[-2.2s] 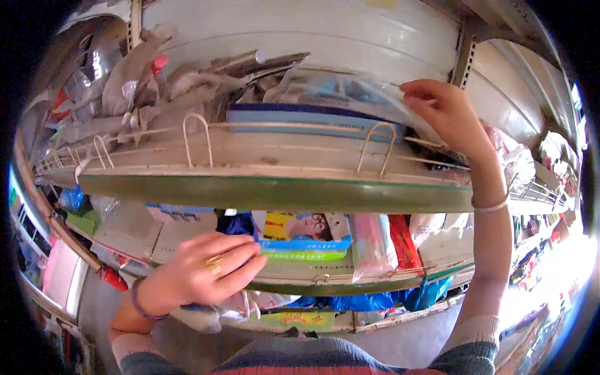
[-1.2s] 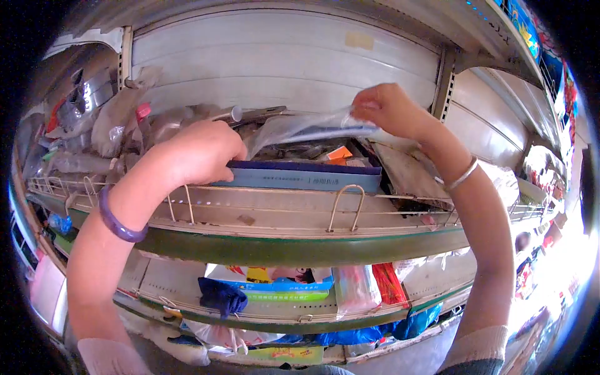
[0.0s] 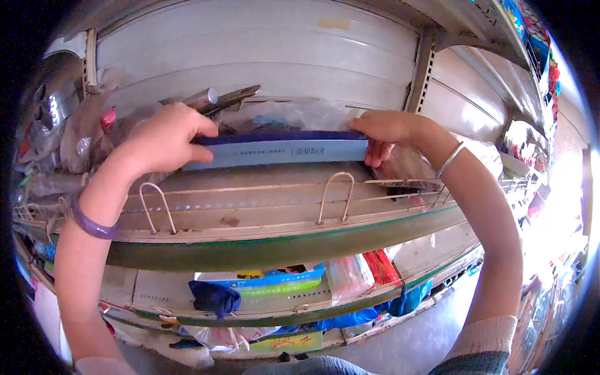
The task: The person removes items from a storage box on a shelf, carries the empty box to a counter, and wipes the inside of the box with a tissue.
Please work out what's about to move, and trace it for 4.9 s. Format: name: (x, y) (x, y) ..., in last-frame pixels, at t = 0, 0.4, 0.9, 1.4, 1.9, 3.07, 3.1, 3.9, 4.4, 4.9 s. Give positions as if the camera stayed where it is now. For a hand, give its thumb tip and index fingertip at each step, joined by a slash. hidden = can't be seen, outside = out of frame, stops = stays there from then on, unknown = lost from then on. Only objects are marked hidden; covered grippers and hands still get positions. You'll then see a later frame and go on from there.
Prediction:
shallow blue cardboard box: (284, 148) (276, 133) (322, 126) (383, 122) (490, 136) (381, 349) (381, 349) (374, 374) outside (132, 361)
clear zip bag with blue label: (286, 119) (286, 106) (335, 92) (404, 89) (510, 102) (400, 353) (400, 353) (390, 374) outside (131, 358)
plastic-wrapped steel skimmer ladles: hidden hidden hidden hidden hidden (374, 316) (375, 316) (361, 361) hidden hidden
left hand: (206, 160)/(206, 143) (204, 151)/(202, 133) (236, 149)/(221, 126) (313, 145)/(301, 117) (490, 197)/(505, 156) outside outside outside outside (96, 361)/(102, 353)
right hand: (350, 129)/(358, 154) (349, 102)/(341, 119) (406, 96)/(398, 112) (458, 131)/(458, 113) (555, 150)/(532, 150) outside outside outside outside outside/(178, 355)

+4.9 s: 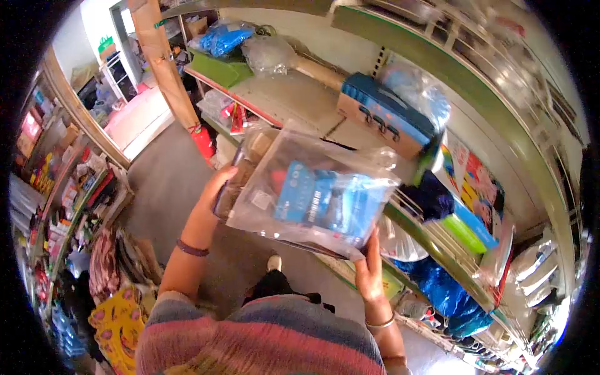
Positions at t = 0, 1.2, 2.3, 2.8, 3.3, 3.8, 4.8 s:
shallow blue cardboard box: (302, 195) (265, 95) (256, 93) stops
clear zip bag with blue label: (314, 192) (274, 94) (273, 67) (395, 129) (357, 101) stops
plastic-wrapped steel skimmer ladles: hidden hidden hidden (274, 72) (274, 72) (266, 76) (277, 51)
left hand: (234, 166)/(248, 163) (244, 87)/(245, 83) (252, 70)/(258, 69) (268, 65)/(275, 61) (251, 101)/(259, 94) (251, 99)/(257, 94) (263, 88)/(265, 83)
right hand: (352, 252)/(371, 223) (291, 122)/(305, 120) (311, 81)/(311, 77) (418, 153)/(424, 142) (336, 99)/(346, 88) (296, 95)/(297, 89) (297, 88)/(304, 78)

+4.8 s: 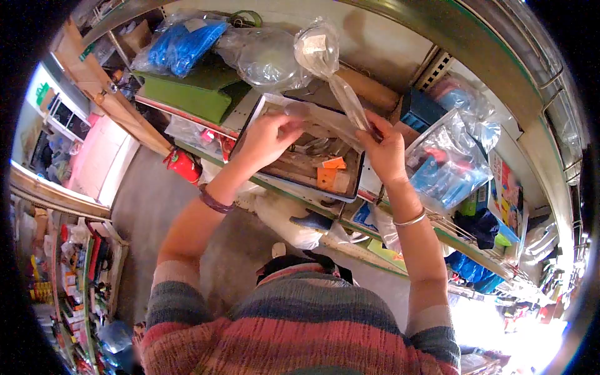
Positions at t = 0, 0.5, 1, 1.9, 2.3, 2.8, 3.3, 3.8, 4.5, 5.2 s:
plastic-wrapped steel skimmer ladles: (336, 82) (323, 87) (322, 90) (321, 86) (309, 89) (306, 94) (294, 93) (288, 99) (345, 114) (418, 183)
left hand: (300, 135)/(296, 122) (328, 108)/(329, 101) (335, 105)/(330, 101) (337, 112)/(329, 104) (320, 102)/(326, 89) (301, 88)/(317, 88) (278, 76)/(292, 79) (252, 81)/(263, 76) (319, 94)/(329, 99) (389, 170)/(388, 153)
right hand: (357, 133)/(363, 113) (333, 147)/(339, 127) (339, 144)/(332, 131) (338, 140)/(333, 128) (344, 147)/(346, 124) (353, 150)/(361, 132) (354, 155)/(368, 125) (381, 146)/(369, 129) (387, 166)/(402, 140) (453, 211)/(450, 193)

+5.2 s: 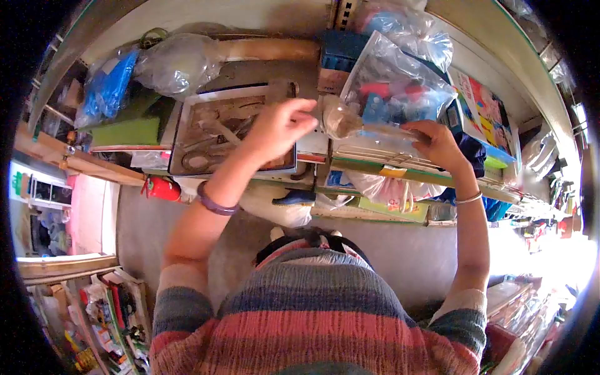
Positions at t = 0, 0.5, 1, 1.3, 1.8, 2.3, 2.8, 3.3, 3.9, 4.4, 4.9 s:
plastic-wrapped steel skimmer ladles: (366, 127) (375, 139) (362, 145) stops
small ladle in clear sleeve: (223, 131) (223, 131) (234, 141) (208, 99) (168, 92) (156, 98) (142, 103) (104, 123) (156, 95) (361, 128) (391, 149)
metal tool with flared base: hidden (246, 123) (246, 123) (238, 128) (227, 134) (223, 137) (225, 120) (203, 49) (291, 41) (396, 95) (400, 130)
left hand: (314, 123)/(311, 106) (301, 136)/(306, 113) (215, 139)/(223, 124) (197, 110)/(196, 107) (163, 108)/(170, 99) (152, 111)/(155, 103) (135, 118)/(139, 111) (102, 136)/(107, 127) (151, 108)/(155, 101) (335, 123)/(338, 115) (375, 140)/(381, 133)
right hand: (419, 145)/(408, 127) (413, 152)/(405, 135) (269, 136)/(259, 122) (263, 127)/(252, 114) (242, 131)/(221, 116) (247, 132)/(232, 125) (231, 120)/(218, 114) (210, 62)/(207, 48) (306, 43)/(292, 38) (421, 117)/(412, 101) (413, 141)/(405, 130)

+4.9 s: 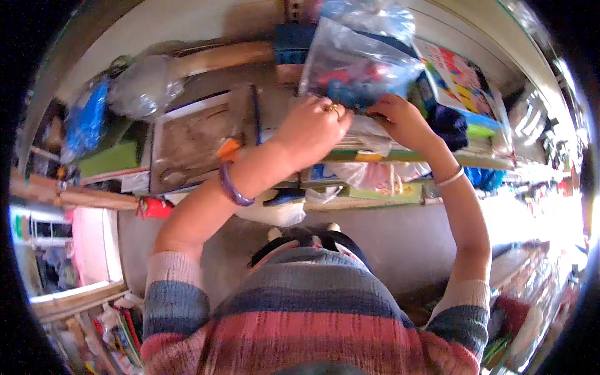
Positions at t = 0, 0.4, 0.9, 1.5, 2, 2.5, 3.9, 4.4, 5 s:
small ladle in clear sleeve: (361, 133) (330, 126) (330, 126) (330, 126) (330, 126) (330, 126) (330, 126) (330, 126) hidden
cutlery pack with orange header: (225, 148) (225, 148) (228, 145) (167, 104) (161, 95) (150, 96) (75, 139) (125, 68) (402, 98)
spoon in long clear sleeve: (237, 111) (237, 111) (231, 113) (216, 110) (211, 102) (180, 90) (116, 136) (150, 117) (390, 78)
thin metal tongs: hidden hidden (169, 153) (169, 153) (169, 153) (169, 153) (184, 149) (269, 80) (390, 116)
left hand: (338, 127)/(343, 119) (226, 165)/(226, 150) (192, 161)/(192, 149) (159, 128)/(158, 122) (179, 128)/(183, 126) (176, 129)/(175, 128) (101, 127)/(104, 128) (146, 89)/(154, 85) (369, 101)/(367, 92)
right hand: (382, 121)/(372, 111) (377, 122)/(366, 109) (244, 112)/(231, 112) (230, 92)/(220, 92) (232, 85)/(212, 84) (202, 94)/(200, 86) (213, 129)/(208, 125) (320, 85)/(313, 77) (404, 130)/(401, 116)

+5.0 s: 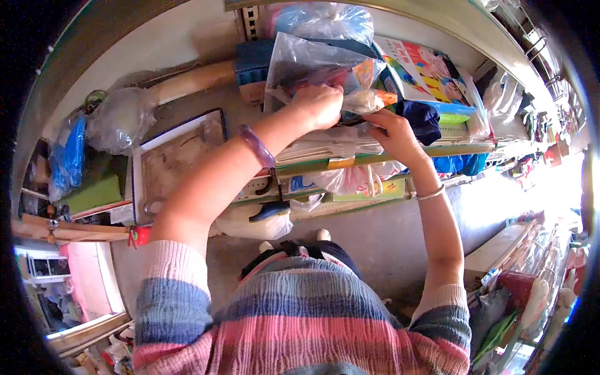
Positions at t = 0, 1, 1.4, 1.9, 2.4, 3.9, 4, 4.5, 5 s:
cutlery pack with orange header: (366, 100) (341, 124) (341, 124) (341, 124) (341, 124) (341, 124) (341, 124) (341, 124) hidden
large steel spoon: (169, 203) (169, 203) (177, 199) (175, 192) (124, 179) (127, 209) (125, 206) (133, 192) (284, 95)
wrapped spoons with orange label: (210, 185) (210, 185) (210, 185) (207, 173) (200, 166) (156, 161) (149, 164) (203, 126) (301, 116)
left hand: (332, 108)/(331, 100) (156, 192)/(156, 179) (172, 205)/(172, 190) (172, 198)/(173, 186) (125, 173)/(125, 168) (123, 192)/(131, 189) (122, 184)/(132, 184) (114, 163)/(139, 156) (303, 75)/(294, 78)
right hand: (371, 132)/(367, 118) (208, 136)/(201, 123) (204, 157)/(192, 130) (201, 150)/(179, 117) (197, 155)/(181, 119) (167, 161)/(158, 131) (160, 165)/(154, 140) (186, 148)/(167, 143) (325, 121)/(310, 102)

